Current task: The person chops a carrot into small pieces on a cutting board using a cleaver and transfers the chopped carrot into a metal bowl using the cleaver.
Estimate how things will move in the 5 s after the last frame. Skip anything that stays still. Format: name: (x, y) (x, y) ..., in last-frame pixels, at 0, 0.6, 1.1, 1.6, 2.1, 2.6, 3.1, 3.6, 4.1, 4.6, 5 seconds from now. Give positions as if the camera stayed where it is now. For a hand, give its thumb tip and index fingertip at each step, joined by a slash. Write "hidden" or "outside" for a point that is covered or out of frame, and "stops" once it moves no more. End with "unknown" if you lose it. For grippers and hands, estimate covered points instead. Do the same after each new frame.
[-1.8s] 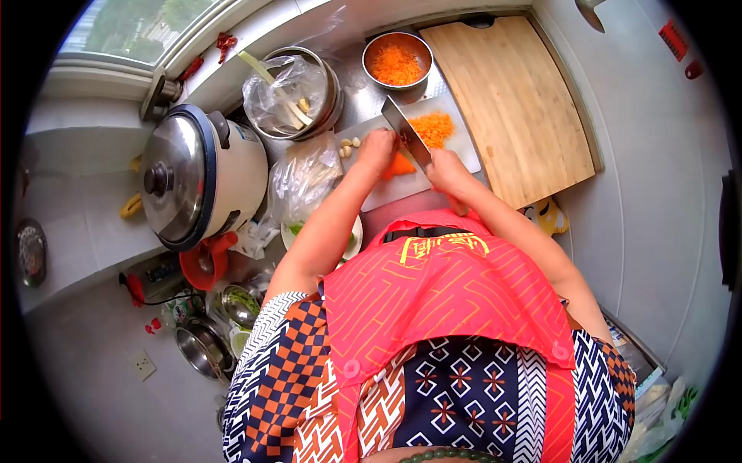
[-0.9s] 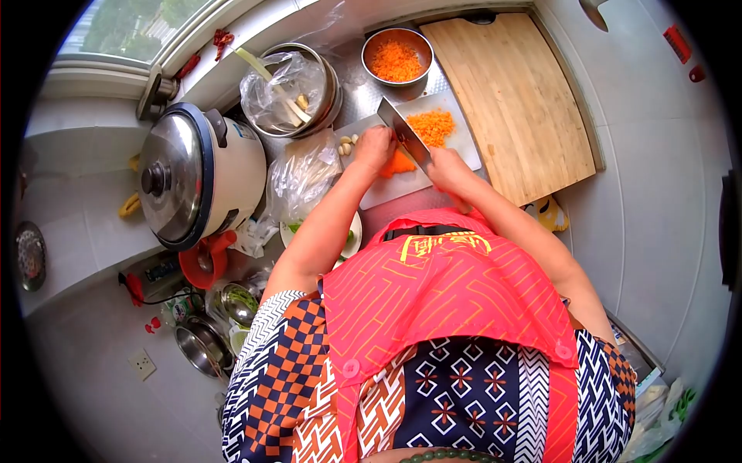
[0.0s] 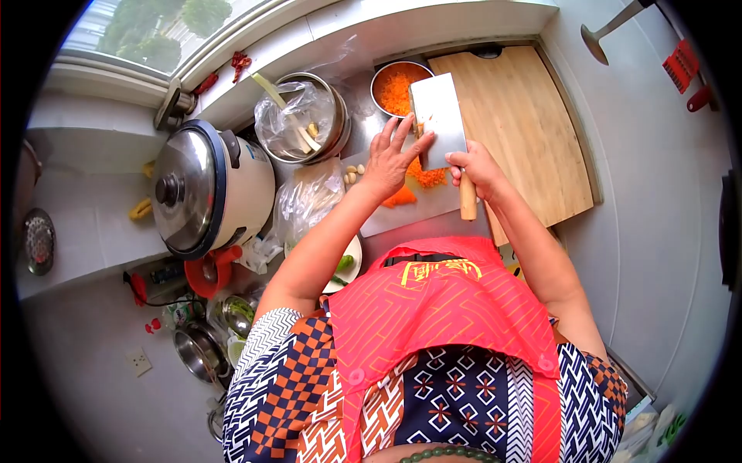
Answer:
steel cleaver with wooden handle: (442, 127) (440, 84) (414, 97) (432, 97) (431, 113) (484, 194) (473, 215) (450, 210) (453, 211) (456, 170) (435, 115)
portion of chopped carrot: (427, 176) (427, 176) (427, 176) (427, 176) (427, 176) (427, 176) (427, 176) (432, 176) (434, 180) (431, 135) (404, 87)
left hand: (398, 157)/(431, 134) (388, 104)/(406, 70) (366, 110)/(359, 89) (426, 121)/(427, 95) (409, 87)/(404, 73) (404, 168)/(403, 150) (417, 189)/(412, 167) (418, 182)/(416, 168) (430, 193)/(424, 173) (433, 148)/(421, 127) (409, 104)/(396, 88)
right hand: (445, 155)/(445, 150) (444, 106)/(445, 104) (454, 100)/(452, 102) (454, 99)/(456, 100) (472, 107)/(468, 107) (495, 221)/(496, 215) (476, 242)/(477, 237) (454, 235)/(456, 230) (459, 235)/(462, 230) (466, 195)/(467, 189) (447, 130)/(446, 130)

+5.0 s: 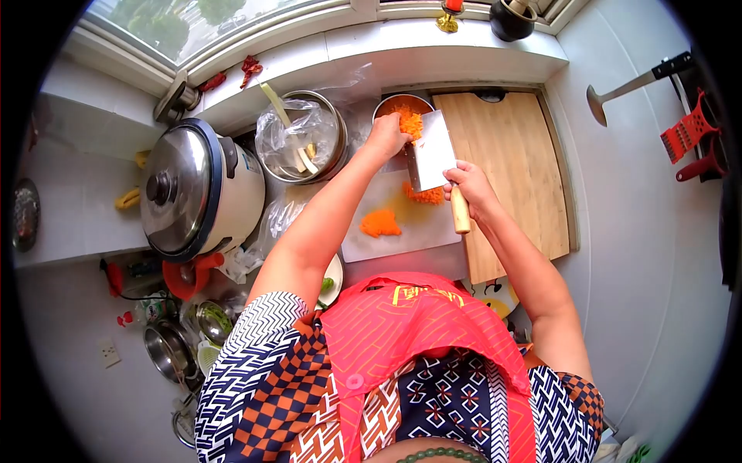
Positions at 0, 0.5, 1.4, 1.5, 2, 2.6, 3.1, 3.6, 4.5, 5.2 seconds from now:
steel cleaver with wooden handle: (435, 155) (434, 144) (447, 149) (446, 145) (469, 177) (466, 218) (454, 213) (431, 213) (441, 165) (436, 140)
portion of chopped carrot: (424, 194) (424, 194) (424, 194) (424, 194) (424, 194) (424, 194) (426, 192) (414, 189) (422, 131) (415, 126)
left hand: (410, 138)/(399, 119) (397, 146)/(426, 122) (397, 140)/(421, 115) (398, 144)/(426, 121) (397, 121)/(401, 114) (408, 193)/(406, 179) (423, 196)/(409, 176) (425, 194)/(406, 174) (439, 133)/(417, 116) (388, 140)/(432, 123)
right hand: (444, 171)/(443, 170) (448, 152)/(447, 157) (464, 162)/(463, 164) (465, 156)/(463, 160) (482, 204)/(477, 197) (474, 244)/(470, 239) (465, 237)/(460, 232) (436, 236)/(432, 230) (448, 184)/(446, 181) (453, 142)/(452, 148)

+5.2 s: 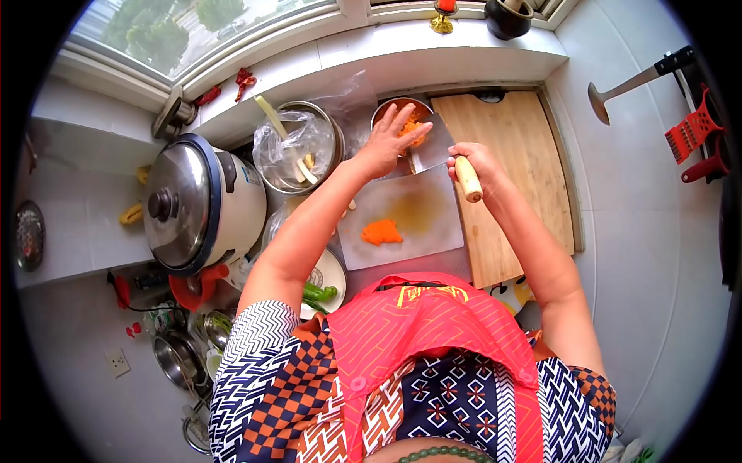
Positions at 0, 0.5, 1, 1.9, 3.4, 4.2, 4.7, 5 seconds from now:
steel cleaver with wooden handle: (434, 146) (438, 145) (447, 151) (443, 172) (427, 233) (433, 226) (425, 227) (424, 230)
stack of carrot slices: (381, 233) (381, 233) (381, 233) (381, 233) (405, 234) (418, 238) stops
left hand: (386, 147)/(429, 128) (395, 144)/(425, 128) (397, 139)/(423, 118) (396, 153)/(408, 138) (393, 237)/(392, 219) (409, 237)/(417, 230) stops
right hand: (451, 147)/(450, 153) (458, 144)/(458, 150) (468, 152)/(470, 157) (463, 192)/(454, 187) (450, 254)/(442, 242) (452, 253)/(444, 241) (446, 250)/(440, 240) (448, 258)/(441, 247)

